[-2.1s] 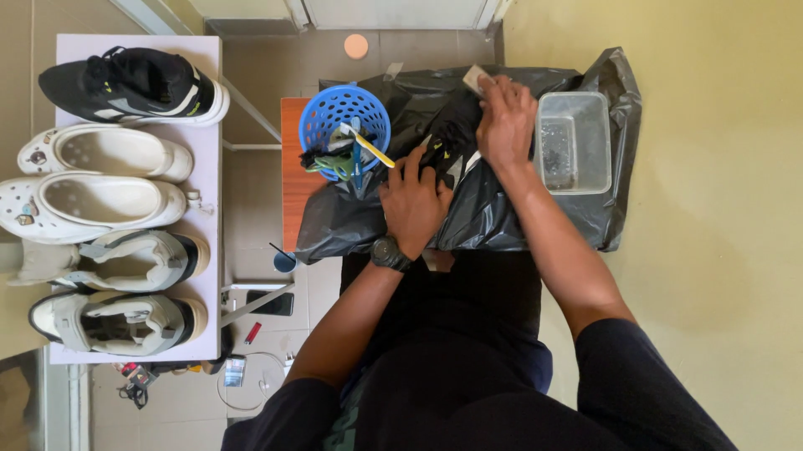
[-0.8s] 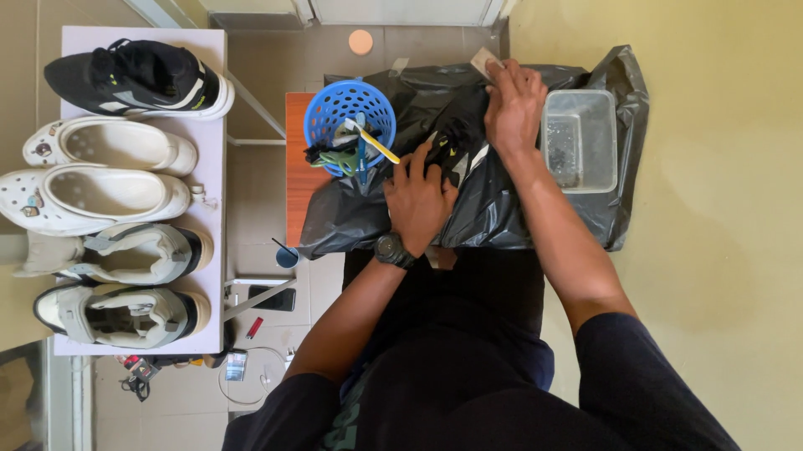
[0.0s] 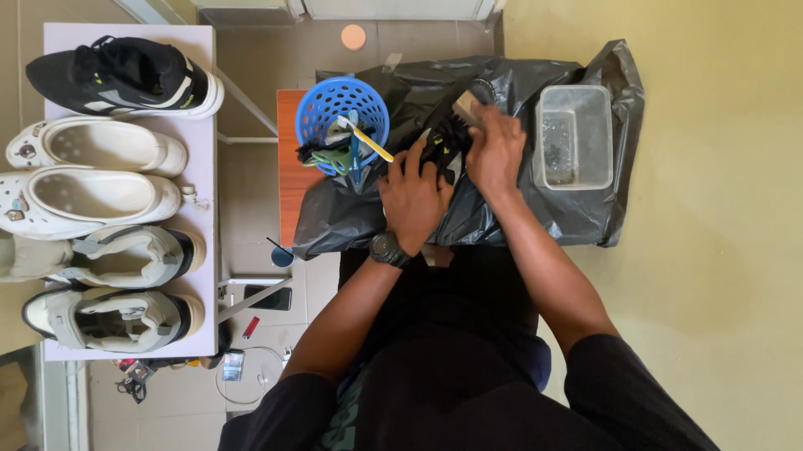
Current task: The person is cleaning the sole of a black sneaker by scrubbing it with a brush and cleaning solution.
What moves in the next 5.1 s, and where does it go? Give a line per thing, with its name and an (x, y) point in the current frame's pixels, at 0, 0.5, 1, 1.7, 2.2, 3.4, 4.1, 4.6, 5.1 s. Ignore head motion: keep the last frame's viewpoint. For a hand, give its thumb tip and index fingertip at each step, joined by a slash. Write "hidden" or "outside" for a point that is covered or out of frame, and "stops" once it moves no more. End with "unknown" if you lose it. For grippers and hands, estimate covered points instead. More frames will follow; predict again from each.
wooden scrub brush: (470, 110) (484, 58) (462, 124) (479, 61) (457, 111) (463, 92) (466, 95) (480, 71) (459, 122)
right hand: (472, 129)/(471, 107) (500, 82)/(486, 58) (463, 143)/(464, 118) (482, 77)/(478, 63) (461, 126)/(456, 112) (467, 103)/(463, 93) (466, 108)/(465, 96) (491, 91)/(481, 72) (462, 140)/(464, 121)

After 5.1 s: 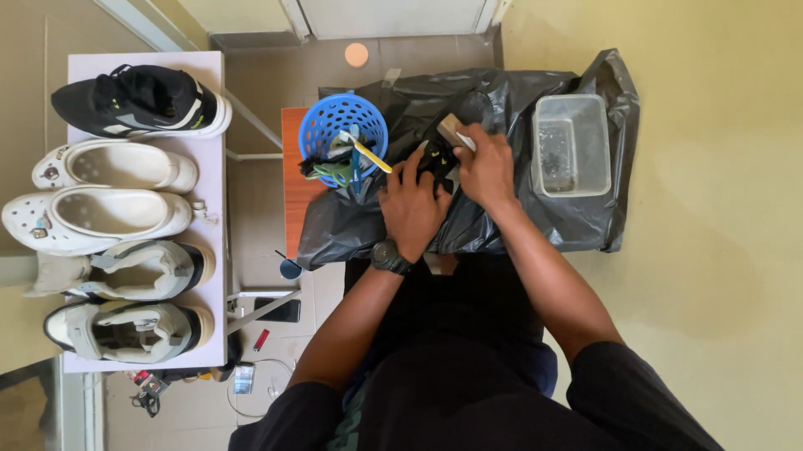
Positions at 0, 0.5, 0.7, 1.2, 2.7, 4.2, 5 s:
wooden scrub brush: (455, 133) (466, 97) (473, 74) (450, 125) (465, 139) (462, 108) (457, 122)
right hand: (459, 149)/(460, 131) (470, 114)/(468, 101) (477, 92)/(475, 77) (462, 141)/(453, 127) (466, 157)/(468, 134) (478, 126)/(466, 110) (460, 138)/(458, 120)

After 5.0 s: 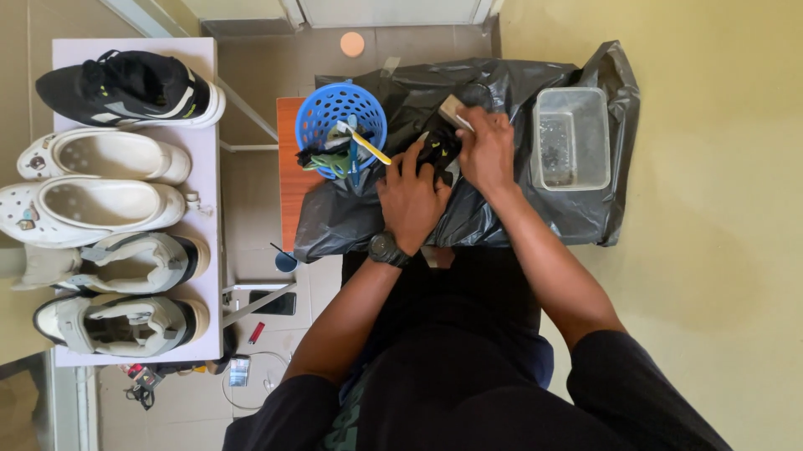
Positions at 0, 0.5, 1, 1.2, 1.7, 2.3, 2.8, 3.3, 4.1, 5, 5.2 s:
wooden scrub brush: (457, 114) (464, 98) (462, 87) (452, 111) (461, 117) (478, 77) (460, 130) (470, 110) (466, 122) (479, 82) (470, 107)
left hand: (433, 179)/(427, 173) (434, 180)/(426, 172) (431, 172)/(427, 176) (431, 171)/(427, 178) (428, 168)/(425, 171) (444, 179)/(451, 146) (451, 192)/(453, 150) (454, 195)/(453, 152) (454, 195)/(453, 152) (450, 188)/(454, 147) (449, 188)/(453, 147)
right hand: (459, 131)/(458, 113) (468, 117)/(466, 100) (476, 105)/(464, 88) (465, 127)/(454, 113) (464, 136)/(464, 115) (489, 98)/(481, 78) (464, 147)/(462, 129) (485, 128)/(472, 111) (482, 139)/(473, 129) (485, 95)/(482, 85) (474, 123)/(472, 111)

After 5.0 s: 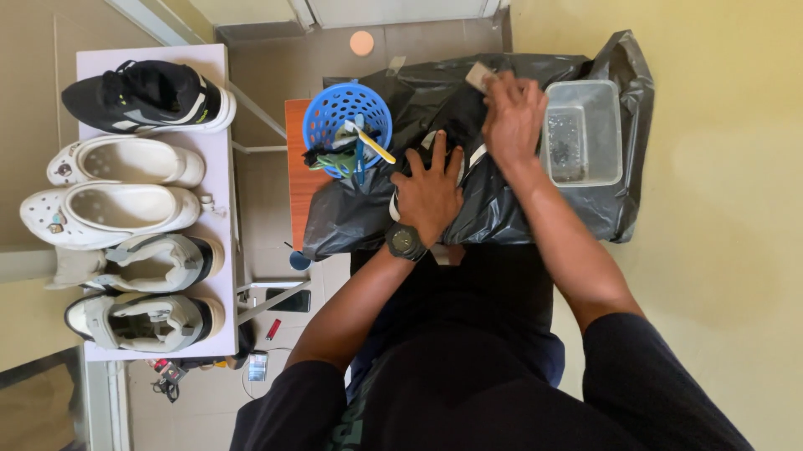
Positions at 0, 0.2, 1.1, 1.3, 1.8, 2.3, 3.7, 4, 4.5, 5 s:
wooden scrub brush: (482, 80) (473, 106) (486, 71) (487, 66) (467, 125) (473, 101) (481, 85) (488, 55) (466, 133) (478, 80)
right hand: (488, 93)/(485, 83) (477, 122)/(475, 109) (490, 86)/(487, 74) (493, 79)/(489, 70) (470, 143)/(470, 131) (475, 120)/(478, 110) (483, 103)/(483, 88) (492, 73)/(492, 57) (471, 151)/(474, 138) (485, 94)/(481, 82)

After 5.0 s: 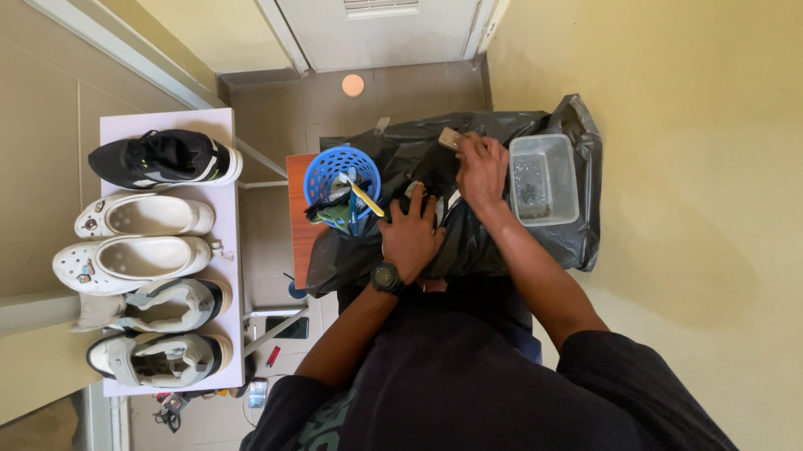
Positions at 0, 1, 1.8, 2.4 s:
wooden scrub brush: (452, 140) (445, 180) (453, 137) (446, 169)
right hand: (458, 151)/(454, 142) (447, 197)/(450, 182) (461, 150)/(456, 137) (451, 182)/(451, 173)

